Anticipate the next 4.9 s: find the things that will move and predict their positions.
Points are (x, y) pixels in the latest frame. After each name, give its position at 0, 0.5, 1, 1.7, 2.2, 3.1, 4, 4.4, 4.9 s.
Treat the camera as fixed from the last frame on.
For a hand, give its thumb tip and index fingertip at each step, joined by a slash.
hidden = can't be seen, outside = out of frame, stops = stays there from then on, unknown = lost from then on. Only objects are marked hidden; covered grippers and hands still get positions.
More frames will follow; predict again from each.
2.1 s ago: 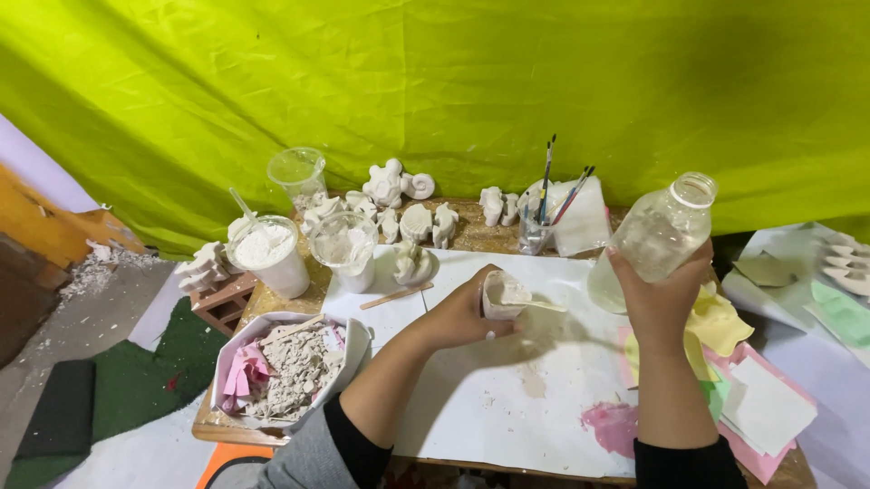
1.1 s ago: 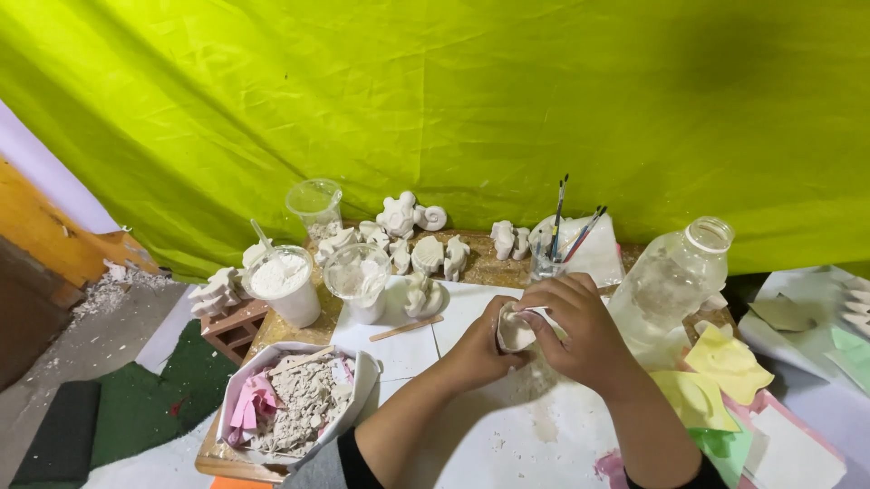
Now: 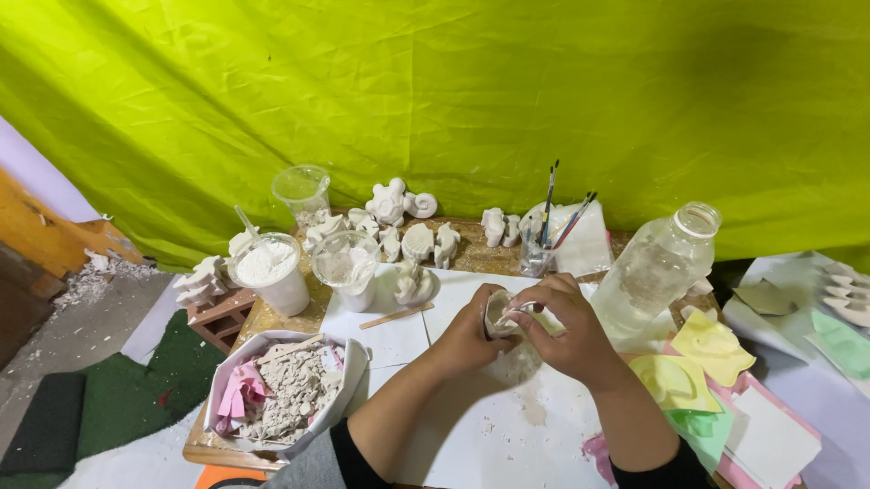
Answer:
left hand: (511, 345)/(510, 302) (511, 343)/(512, 305) (508, 345)/(514, 307) (512, 354)/(520, 315) (514, 353)/(520, 314) (518, 352)/(526, 313) (514, 347)/(522, 311) (514, 348)/(521, 311) (508, 342)/(514, 308)
right hand: (514, 313)/(510, 305) (520, 316)/(519, 304) (525, 315)/(523, 304) (526, 308)/(519, 312) (528, 305)/(522, 302) (527, 300)/(521, 305) (525, 304)/(518, 305) (523, 304)/(518, 304) (517, 310)/(510, 312)

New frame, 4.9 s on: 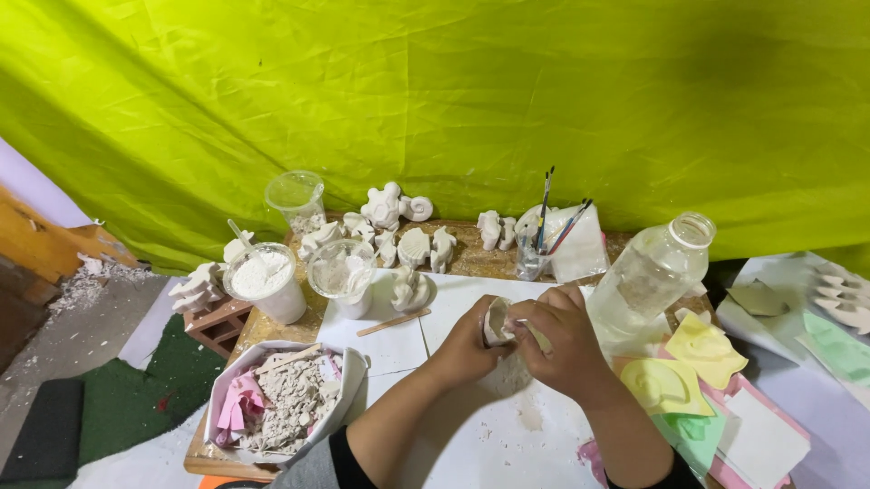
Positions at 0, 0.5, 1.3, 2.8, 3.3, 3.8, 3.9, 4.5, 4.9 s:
small plaster mixing cup: (498, 322) (497, 322) (500, 322) (510, 321) (517, 329) (503, 319) (505, 316) (503, 321) (504, 324)
plaster-coated stirring stick: (526, 327) (527, 331) (527, 326) (543, 297) (535, 304) (523, 331) (534, 325) stops
right hand: (515, 319)/(507, 322) (513, 325)/(505, 326) (512, 316)/(503, 318) (551, 289)/(552, 285) (528, 296)/(526, 298) (521, 323)/(515, 331) (529, 314)/(524, 322) (525, 319)/(517, 324) (525, 324)/(516, 326)

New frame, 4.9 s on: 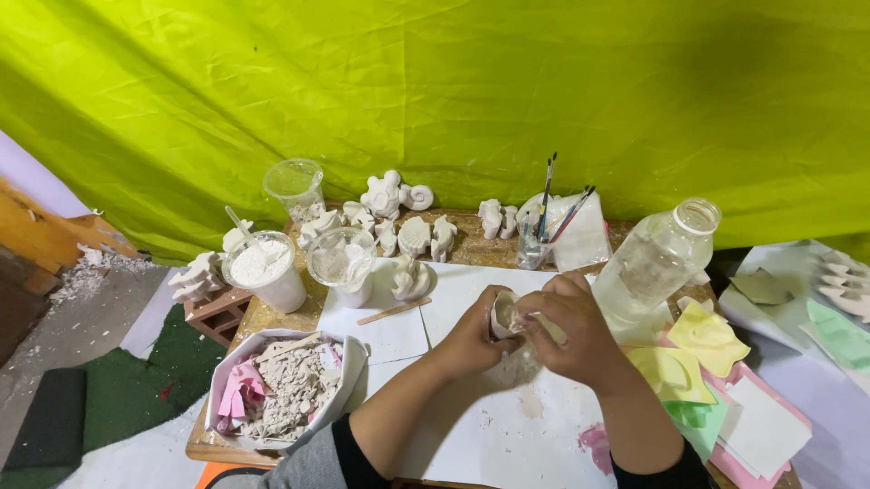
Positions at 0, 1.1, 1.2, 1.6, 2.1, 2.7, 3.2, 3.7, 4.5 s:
yellow silicone seahorse mold: (707, 338) (707, 338) (707, 338) (707, 338) (707, 338) (707, 338) (707, 338) (707, 338) (701, 319)
right hand: (526, 315)/(516, 317) (519, 312)/(509, 320) (519, 325)/(507, 331) (517, 320)/(508, 329) (525, 311)/(518, 316) (516, 306)/(508, 316) (517, 316)/(511, 325) (526, 321)/(547, 289) (670, 334)/(697, 325)

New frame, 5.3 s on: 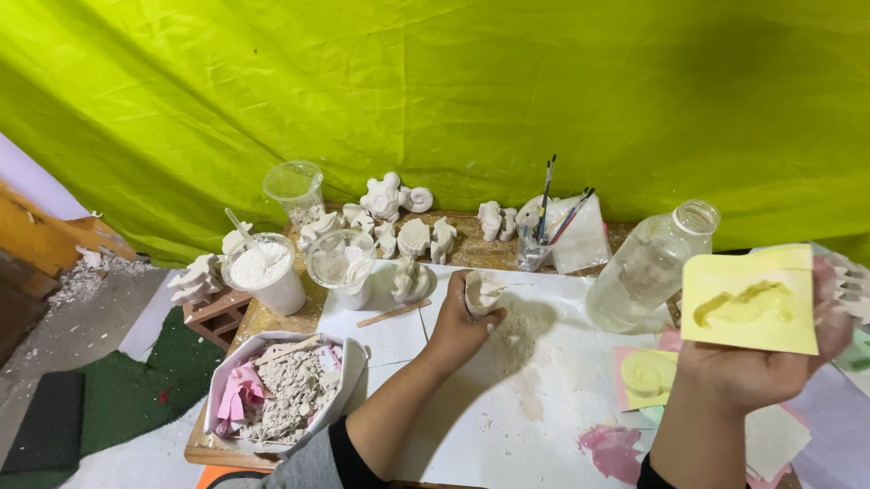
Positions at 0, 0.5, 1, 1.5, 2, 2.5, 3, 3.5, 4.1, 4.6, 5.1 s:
small plaster mixing cup: (481, 292) (459, 280) (468, 286) (486, 301) (493, 314) (490, 318) (490, 320) stops
plaster-coated stirring stick: (500, 288) (479, 269) (488, 282) (521, 306) (526, 311) (525, 312) (520, 315) (523, 316) stops
yellow silicone seahorse mold: (748, 302) (533, 326) (503, 345) stops
left hand: (499, 315)/(482, 279) (486, 294)/(458, 266) (490, 305)/(468, 274) (497, 322)/(484, 291) (476, 326)/(488, 289) (467, 330)/(486, 296) (466, 331)/(485, 299) stops
right hand: (801, 320)/(832, 309) (554, 335)/(552, 325) (525, 342)/(513, 336) (542, 302)/(532, 301) (525, 313)/(516, 311) (530, 313)/(517, 312) (529, 323)/(518, 320) (536, 323)/(525, 322) stops

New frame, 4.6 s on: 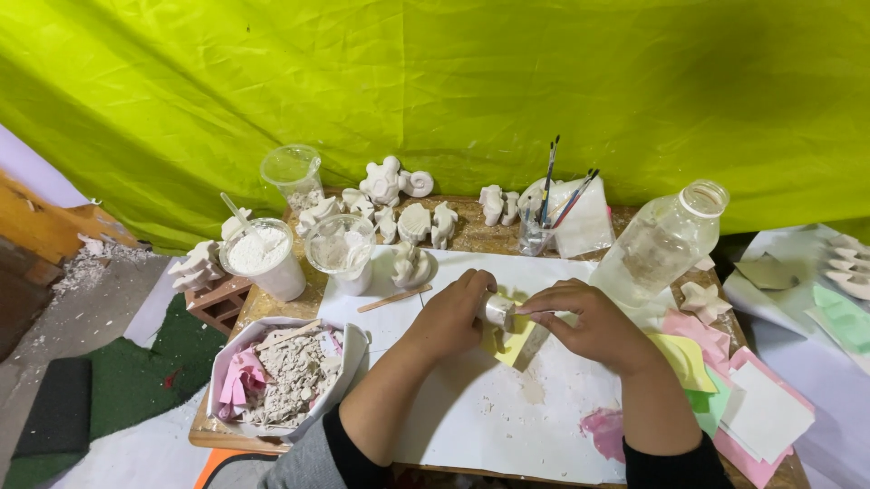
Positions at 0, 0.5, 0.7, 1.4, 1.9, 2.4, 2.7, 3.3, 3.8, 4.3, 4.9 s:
small plaster mixing cup: (498, 311) (499, 310) (500, 309) (500, 310) (495, 305) (492, 298) (487, 289) stops
plaster-coated stirring stick: (523, 311) (529, 308) (543, 308) (533, 310) (545, 304) (544, 298) (534, 304) (534, 304) (531, 309) (529, 313) (536, 307)
right hand: (537, 317)/(523, 318) (539, 310)/(527, 315) (551, 305)/(539, 310) (538, 310)/(526, 315) (555, 310)/(542, 311) (546, 304)/(540, 303) (539, 308)/(529, 308) (535, 311)/(530, 310) (528, 319)/(524, 319) (525, 322)/(522, 320) (530, 314)/(527, 310)

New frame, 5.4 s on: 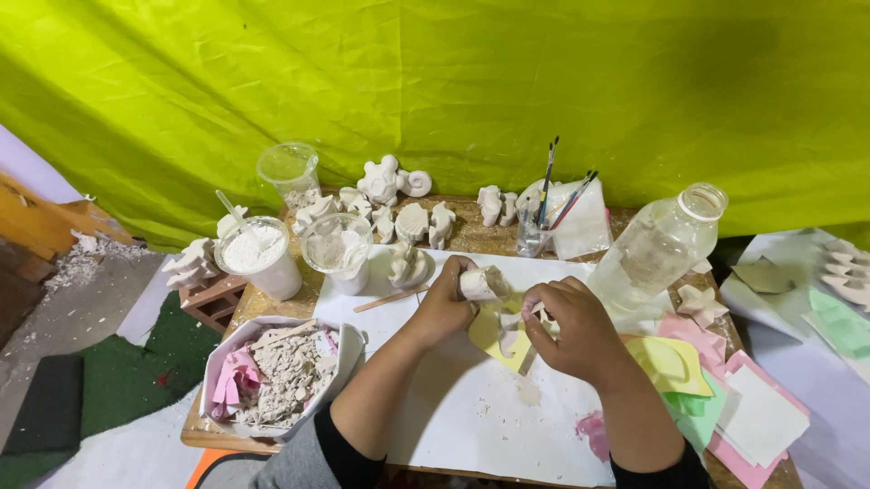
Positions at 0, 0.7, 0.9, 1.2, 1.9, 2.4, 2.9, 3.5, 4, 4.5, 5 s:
small plaster mixing cup: (483, 284) (482, 283) (480, 283) (483, 285) (483, 286) (484, 292) (492, 294) (499, 304) (497, 304) stops
plaster-coated stirring stick: (536, 310) (536, 306) (528, 308) (532, 310) (543, 292) (525, 302) (528, 310) (541, 313) (541, 310) stops
right hand: (524, 317)/(523, 313) (528, 314)/(525, 310) (522, 317)/(520, 313) (526, 318)/(524, 314) (556, 296)/(555, 291) (526, 301)/(511, 300) (530, 309)/(513, 311) (544, 312)/(528, 312) (551, 309)/(536, 312) (549, 310)/(534, 313) (555, 309)/(543, 311)

